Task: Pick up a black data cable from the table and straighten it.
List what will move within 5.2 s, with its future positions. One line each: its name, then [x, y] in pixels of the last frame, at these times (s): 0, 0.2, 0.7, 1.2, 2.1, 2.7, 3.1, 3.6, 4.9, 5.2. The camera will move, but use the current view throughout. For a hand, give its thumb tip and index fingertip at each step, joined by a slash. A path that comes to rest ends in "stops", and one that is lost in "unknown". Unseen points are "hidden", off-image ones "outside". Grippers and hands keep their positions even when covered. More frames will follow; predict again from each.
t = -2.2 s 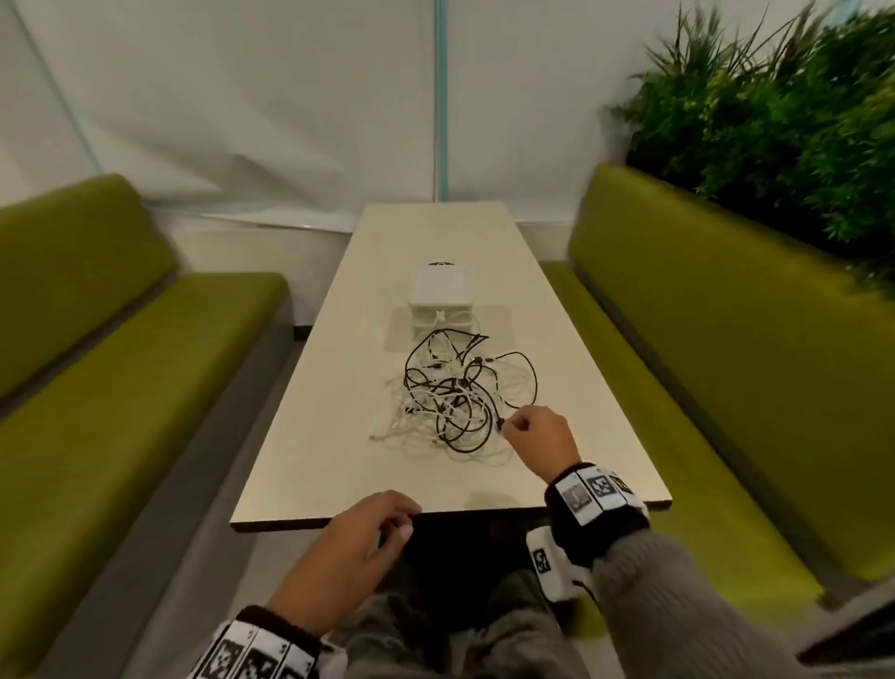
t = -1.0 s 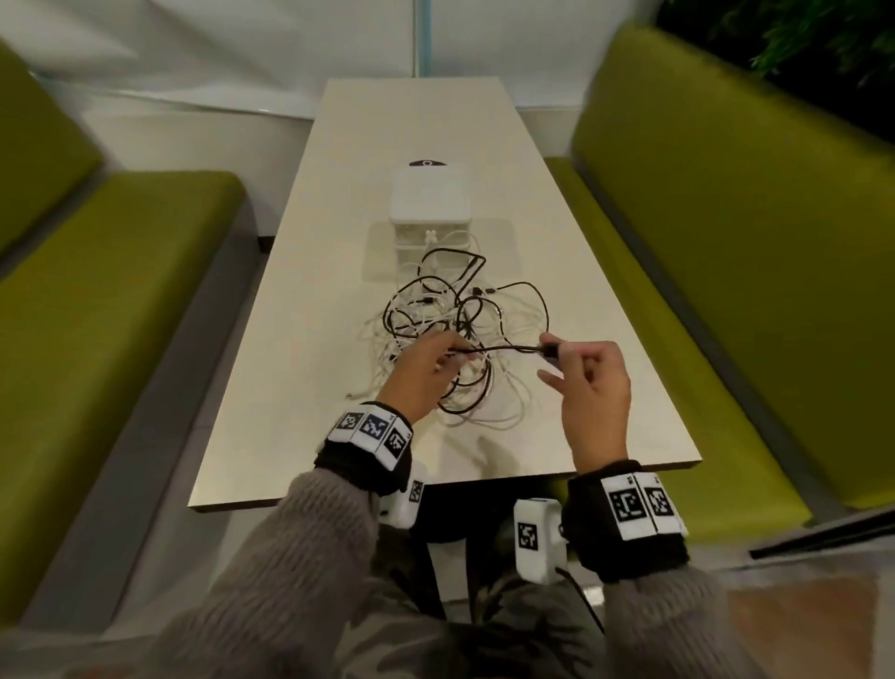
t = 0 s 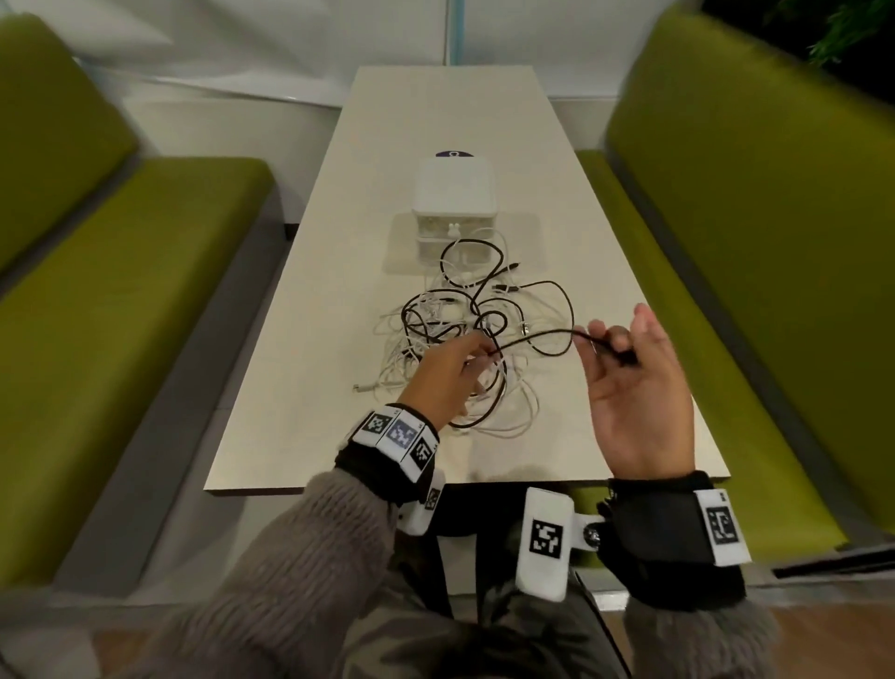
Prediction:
black data cable: [506, 344] [508, 313] [524, 345] [516, 342] [496, 313] [476, 334] [479, 332] [497, 327] [463, 304] [449, 311]
left hand: [484, 354]/[496, 350] [499, 330]/[498, 339] [509, 361]/[515, 358] [485, 342]/[490, 341] [496, 317]/[496, 318] [481, 333]/[481, 327] [482, 366]/[473, 316] [479, 339]/[489, 318] [400, 297]/[384, 279] [428, 301]/[419, 277]
right hand: [627, 322]/[629, 300] [566, 333]/[587, 316] [529, 315]/[528, 311] [670, 285]/[661, 269] [506, 297]/[506, 301] [472, 335]/[481, 339] [493, 335]/[492, 350] [528, 327]/[524, 341] [609, 294]/[598, 295] [444, 321]/[465, 308]

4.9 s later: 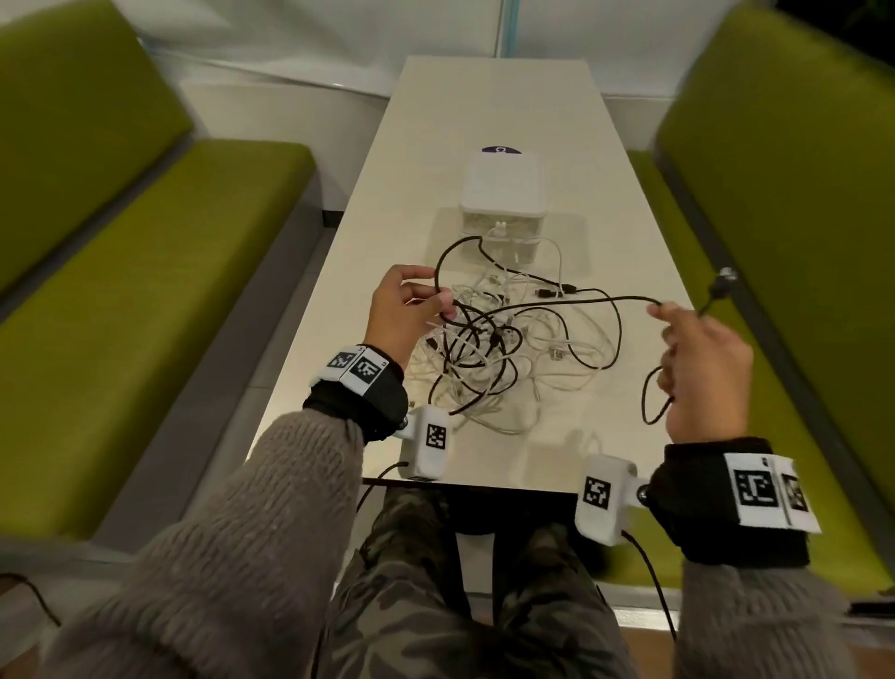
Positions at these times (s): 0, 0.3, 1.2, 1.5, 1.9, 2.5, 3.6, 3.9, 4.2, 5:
black data cable: [510, 307] [495, 313] [512, 266] [515, 268] [539, 299] [556, 360] [568, 340] [557, 362] [551, 377] [529, 355]
left hand: [446, 294]/[432, 275] [475, 301]/[467, 276] [431, 266]/[436, 252] [426, 280]/[430, 274] [511, 293]/[533, 276] [550, 345]/[563, 345] [586, 235]/[574, 239] [464, 330]/[446, 316] [489, 395]/[465, 391] [455, 397]/[469, 376]
right hand: [668, 308]/[655, 308] [491, 322]/[512, 311] [557, 295]/[552, 295] [592, 299]/[564, 279] [590, 293]/[555, 290] [585, 314]/[546, 323] [585, 261]/[563, 231] [794, 267]/[755, 290] [657, 327]/[635, 336] [479, 383]/[504, 370]

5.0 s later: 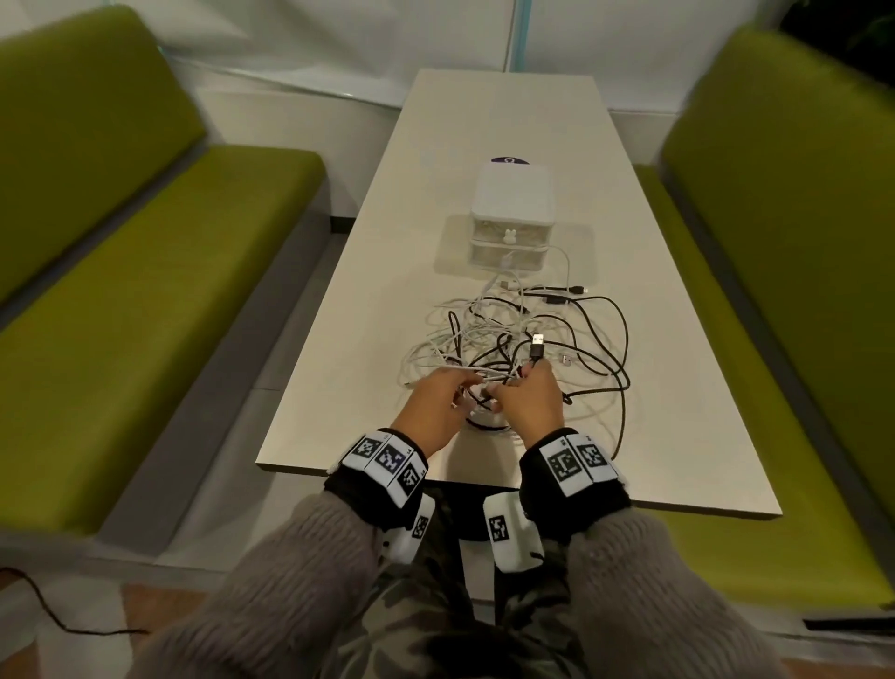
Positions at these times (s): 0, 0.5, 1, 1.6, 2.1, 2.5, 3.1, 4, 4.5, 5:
black data cable: [538, 358] [500, 372] [527, 351] [500, 325] [534, 302] [551, 310] [507, 299] [508, 312] [501, 344] [494, 377]
tangle of white cables: [487, 343] [486, 345] [495, 347] [499, 346] [499, 346] [511, 335] [495, 335] stops
left hand: [465, 398]/[479, 378] [471, 376]/[471, 373] [484, 334]/[478, 331] [492, 355]/[485, 359] [471, 302]/[482, 322] [490, 299]/[483, 332] [500, 309]/[520, 300] [507, 304]/[508, 316] unknown
right hand: [488, 384]/[513, 372] [528, 343]/[553, 344] [569, 331]/[595, 336] [528, 314]/[568, 328] [616, 315]/[624, 303] [586, 321]/[597, 278] [505, 300]/[523, 284] [508, 302]/[523, 303] unknown

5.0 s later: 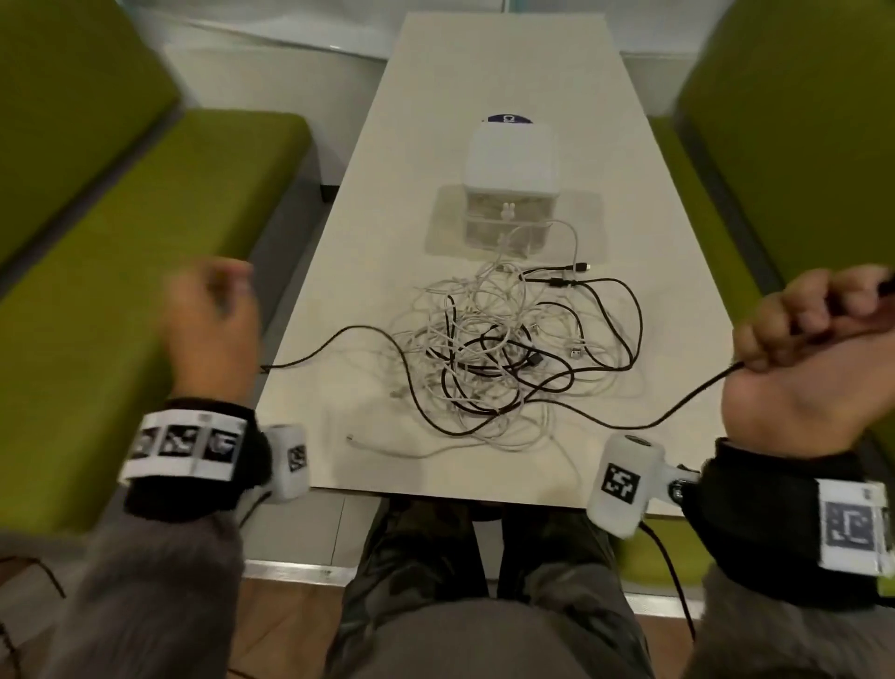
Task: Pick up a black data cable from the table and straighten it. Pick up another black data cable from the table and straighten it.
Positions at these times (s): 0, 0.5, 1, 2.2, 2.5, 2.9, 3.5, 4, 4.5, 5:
black data cable: [489, 386] [481, 425] [473, 427] [547, 384] [464, 370] [449, 435] [467, 469] [448, 485] [507, 496] [447, 469]
black data cable: [464, 392] [464, 392] [464, 392] [464, 392] [464, 392] [464, 392] [464, 392] [464, 392] [502, 394] [527, 344]
tangle of white cables: [482, 346] [482, 346] [488, 332] [493, 345] [493, 345] [493, 345] [493, 345] [494, 336] [490, 324] [512, 337]

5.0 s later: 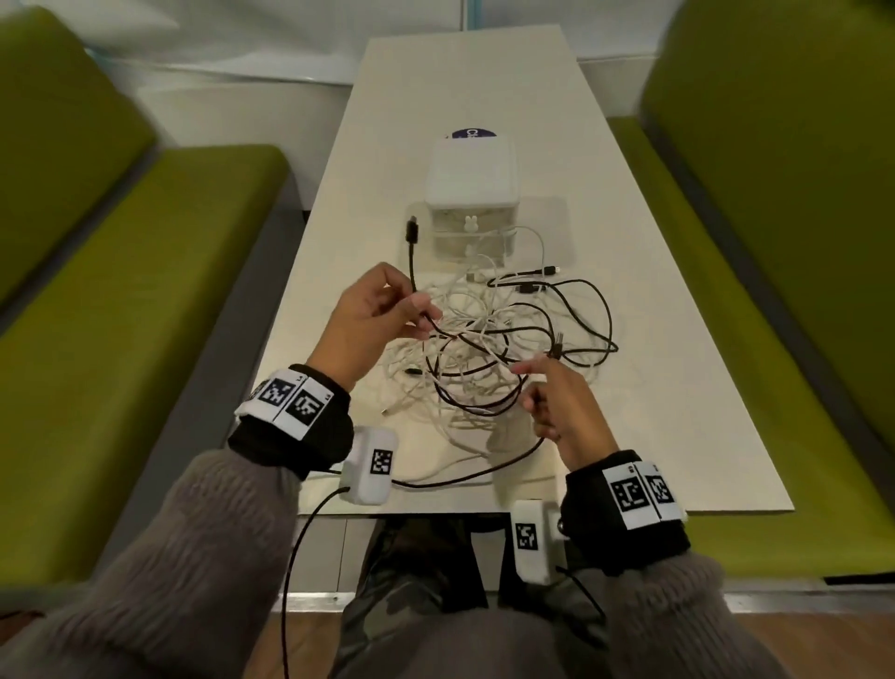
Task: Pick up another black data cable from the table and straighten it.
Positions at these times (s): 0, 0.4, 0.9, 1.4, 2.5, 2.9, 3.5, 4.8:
black data cable: [427, 486] [436, 438] [426, 431] [442, 460] [431, 469] [419, 461] [419, 434] [446, 462]
black data cable: [475, 357] [480, 370] [489, 363] [484, 365] [432, 354] [442, 342] [472, 342] [494, 350]
tangle of white cables: [464, 347] [464, 347] [464, 347] [455, 346] [435, 346] [442, 346] [452, 331] [456, 341]
left hand: [421, 296]/[409, 301] [491, 325]/[486, 316] [469, 370]/[479, 351] [439, 345]/[461, 336] [445, 347]/[451, 350] [446, 349]/[452, 333] [422, 328]/[415, 313] [472, 351]/[480, 346]
right hand: [538, 360]/[512, 365] [516, 321]/[507, 308] [604, 319]/[587, 332] [629, 316]/[614, 326] [444, 347]/[448, 332] [470, 323]/[475, 326] [584, 289]/[583, 294] [567, 329]/[569, 335]

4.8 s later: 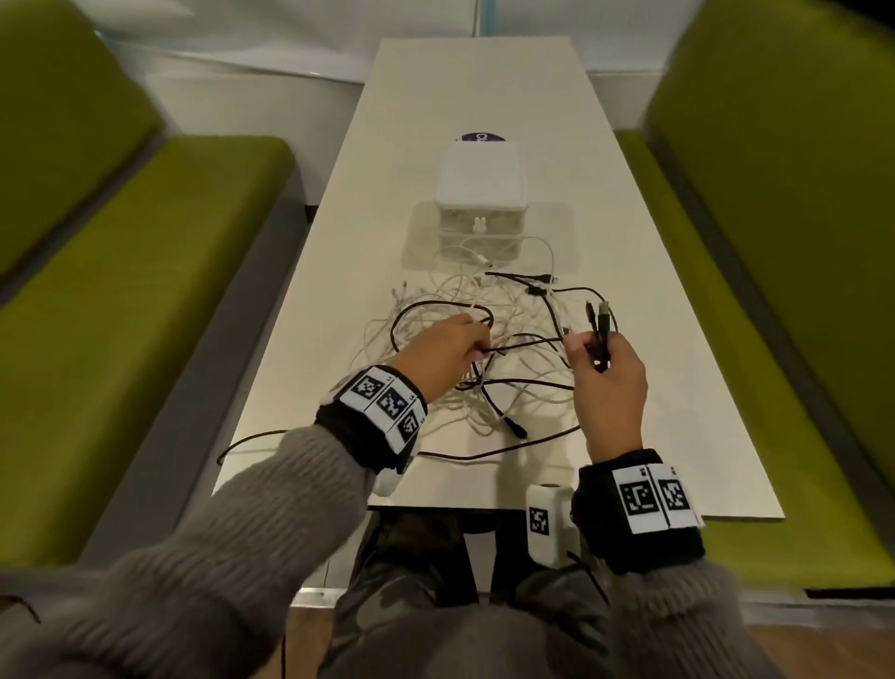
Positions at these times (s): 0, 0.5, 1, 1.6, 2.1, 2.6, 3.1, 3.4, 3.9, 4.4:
black data cable: [447, 456] [447, 468] [438, 453] [438, 451] [423, 427] [423, 429] [430, 426] [417, 431] [349, 429] [399, 416]
black data cable: [503, 347] [499, 298] [494, 337] [496, 334] [488, 333] [490, 354] [474, 319] [447, 347] [515, 368] [445, 341]
left hand: [477, 350]/[485, 345] [475, 305]/[477, 302] [487, 347]/[491, 333] [471, 334]/[473, 333] [451, 300]/[460, 313] [482, 343]/[446, 339] [404, 273]/[415, 282] [324, 305]/[330, 275] [527, 336]/[501, 343] [320, 263]/[325, 259]
right hand: [572, 331]/[573, 338] [489, 332]/[537, 328] [497, 337]/[527, 327] [498, 332]/[524, 334] [518, 324]/[542, 335] [513, 326]/[532, 338] [546, 334]/[563, 348] [544, 328]/[560, 343] [526, 336]/[541, 341] [556, 323]/[572, 335]

